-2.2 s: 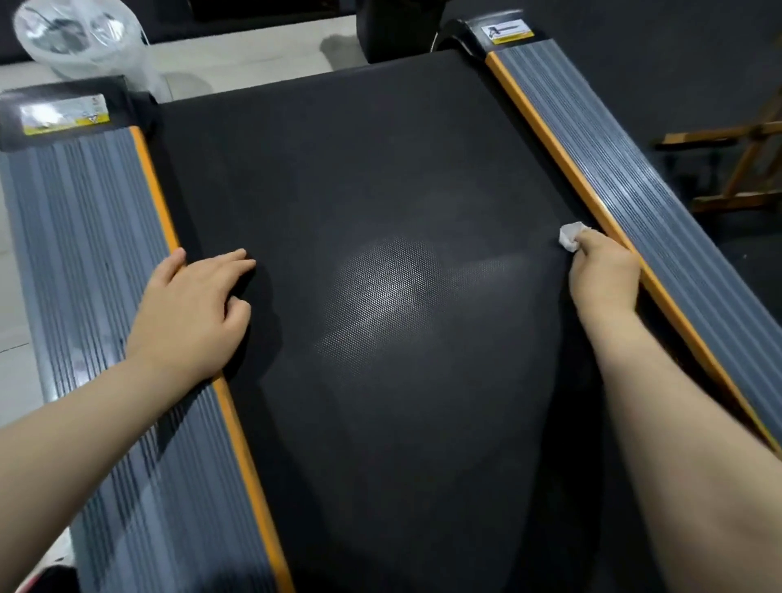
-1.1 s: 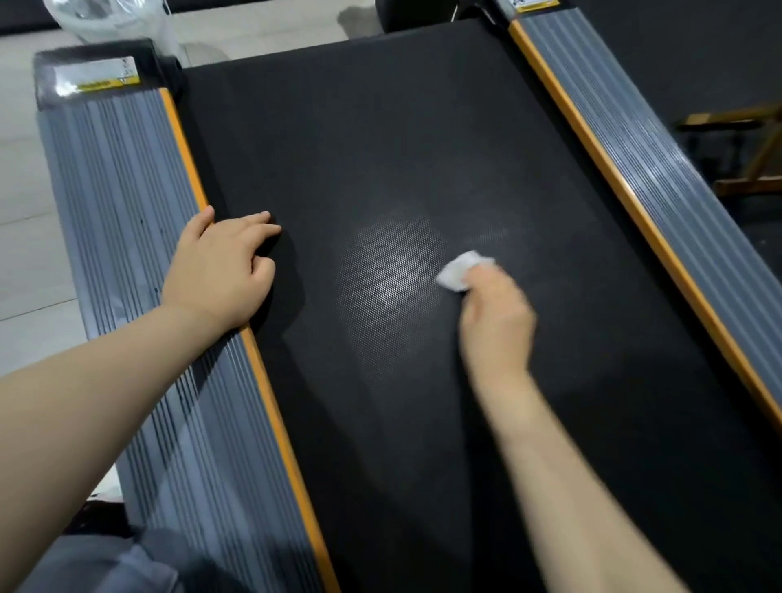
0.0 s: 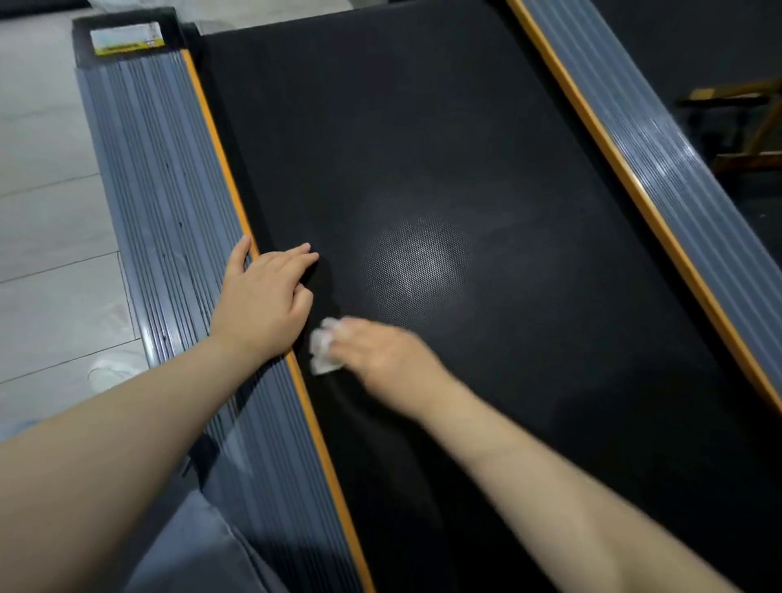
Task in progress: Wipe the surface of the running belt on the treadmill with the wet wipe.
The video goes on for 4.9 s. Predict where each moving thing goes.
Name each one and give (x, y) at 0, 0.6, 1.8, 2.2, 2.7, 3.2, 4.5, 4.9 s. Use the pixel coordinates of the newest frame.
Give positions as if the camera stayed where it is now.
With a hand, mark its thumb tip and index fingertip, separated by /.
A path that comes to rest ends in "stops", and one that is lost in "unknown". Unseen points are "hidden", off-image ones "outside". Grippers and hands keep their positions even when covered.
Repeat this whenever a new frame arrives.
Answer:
crumpled white wet wipe: (324, 346) (392, 309) (388, 371) (604, 269) (466, 346) (481, 360) (343, 458) (509, 352)
left hand: (298, 285)/(312, 256) (304, 281)/(313, 249) (319, 331)/(318, 283) (333, 352)/(326, 298) (323, 350)/(328, 297) (324, 351)/(328, 298) (329, 406)/(332, 354) (341, 431)/(334, 376)
right hand: (347, 349)/(327, 345) (416, 322)/(395, 322) (416, 373)/(390, 364) (616, 287)/(601, 282) (496, 353)/(469, 342) (496, 373)/(472, 367) (371, 487)/(345, 461) (540, 372)/(514, 351)

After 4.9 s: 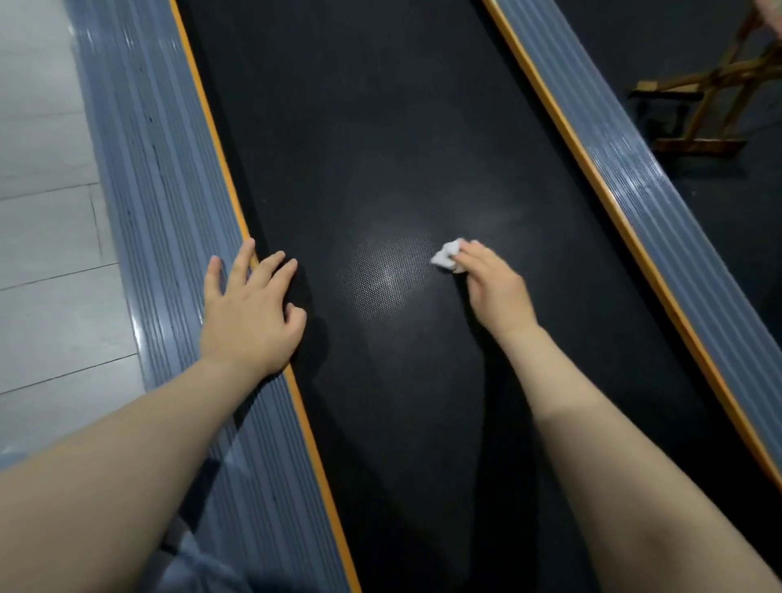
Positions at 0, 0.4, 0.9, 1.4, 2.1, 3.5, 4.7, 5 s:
crumpled white wet wipe: (448, 256) (527, 227) (536, 255) (314, 390) (387, 370) (407, 387) (338, 459) (499, 357)
left hand: (291, 301)/(288, 258) (291, 297)/(290, 259) (289, 297)/(295, 265) (289, 295)/(295, 267) (293, 290)/(296, 267) (394, 359)/(407, 358) (331, 382)/(354, 334) (375, 382)/(394, 330)
right hand: (474, 271)/(453, 256) (540, 242)/(524, 225) (555, 270)/(529, 258) (326, 425)/(306, 409) (414, 378)/(392, 365) (414, 480)/(417, 416) (357, 476)/(345, 456) (527, 358)/(511, 344)

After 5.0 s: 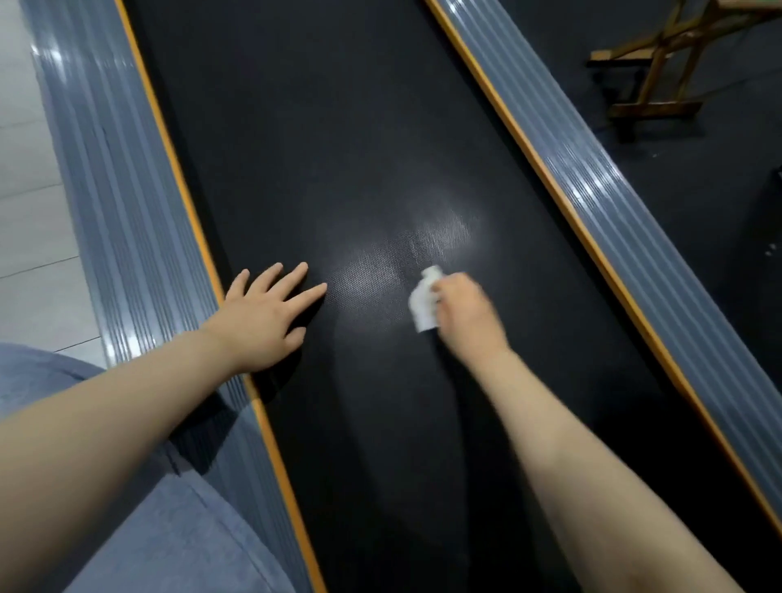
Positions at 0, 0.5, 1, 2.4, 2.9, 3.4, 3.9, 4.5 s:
crumpled white wet wipe: (425, 300) (310, 421) (389, 350) (349, 430) (458, 373) (594, 329) (596, 375) (363, 587)
left hand: (306, 324)/(323, 278) (316, 323)/(337, 280) (305, 336)/(324, 293) (308, 371)/(316, 315) (390, 375)/(403, 324) (391, 366)/(399, 319) (403, 413)/(419, 366) (398, 413)/(415, 364)
right hand: (447, 296)/(437, 288) (336, 452)/(314, 444) (408, 372)/(389, 356) (378, 439)/(367, 429) (480, 397)/(480, 378) (604, 350)/(608, 344) (615, 397)/(620, 386) outside

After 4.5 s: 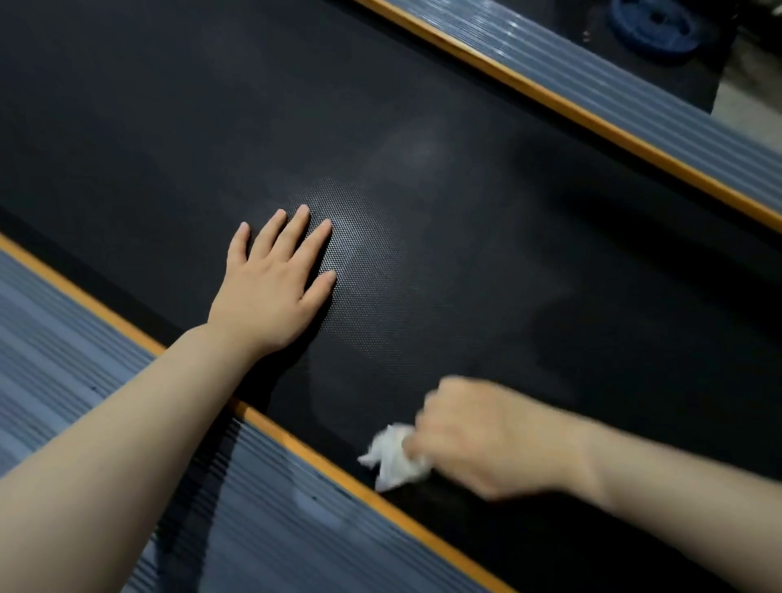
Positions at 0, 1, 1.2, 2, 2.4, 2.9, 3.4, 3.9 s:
crumpled white wet wipe: (395, 456) (471, 330) (623, 165) (540, 303) (584, 291) (645, 249) (572, 579) (721, 245)
left hand: (330, 270)/(323, 222) (330, 273)/(321, 227) (353, 286)/(348, 243) (439, 334)/(442, 285) (437, 331)/(441, 284) (438, 330)/(443, 280) (450, 319)/(438, 285) (566, 320)/(544, 286)
right hand: (430, 456)/(430, 458) (513, 331)/(505, 336) (646, 178)/(650, 173) (579, 300)/(567, 304) (616, 312)/(612, 313) (680, 260)/(672, 255) outside (747, 270)/(744, 261)

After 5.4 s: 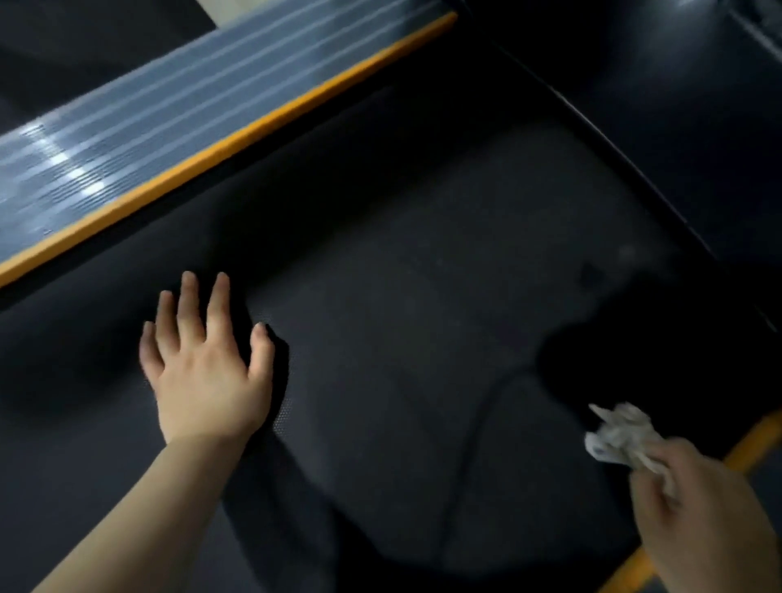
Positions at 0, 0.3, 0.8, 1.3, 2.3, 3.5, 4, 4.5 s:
crumpled white wet wipe: (623, 438) (404, 213) (575, 413) (465, 313) (647, 311) hidden (422, 115) (714, 343)
left hand: (257, 326)/(219, 279) (293, 332)/(296, 272) (297, 333)/(303, 274) (298, 333)/(304, 273) (296, 340)/(304, 278) (299, 337)/(304, 278) (296, 338)/(301, 279) (365, 282)/(355, 223)
right hand: (620, 444)/(634, 465) (433, 229)/(431, 215) (567, 432)/(571, 427) (472, 333)/(471, 316) (647, 308)/(657, 315) unknown

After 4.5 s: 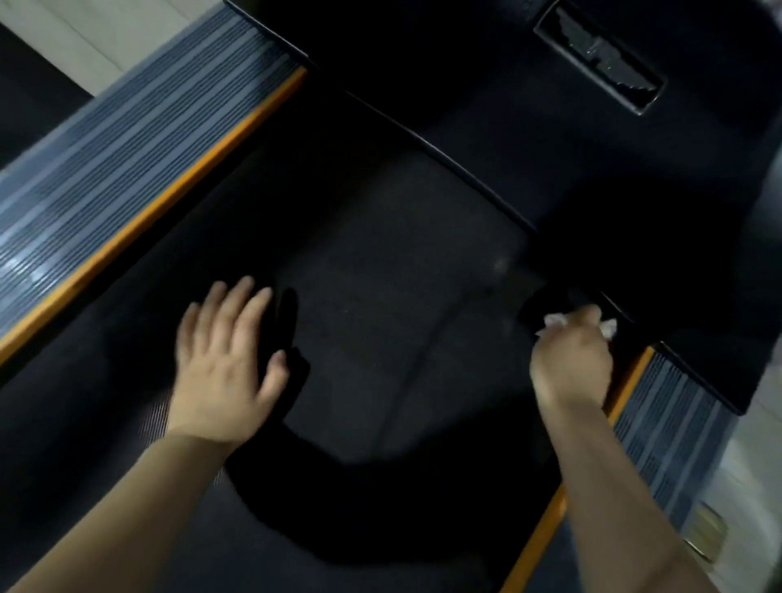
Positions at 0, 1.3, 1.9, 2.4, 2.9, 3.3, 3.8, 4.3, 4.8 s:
crumpled white wet wipe: (574, 325) (323, 109) (566, 297) (563, 383) outside outside hidden hidden hidden
left hand: (276, 354)/(255, 298) (285, 344)/(282, 288) (289, 340)/(283, 285) (299, 342)/(283, 288) outside outside unknown
right hand: (560, 331)/(573, 319) (338, 142)/(330, 142) (592, 353)/(586, 319) (595, 444)/(585, 422) outside outside unknown

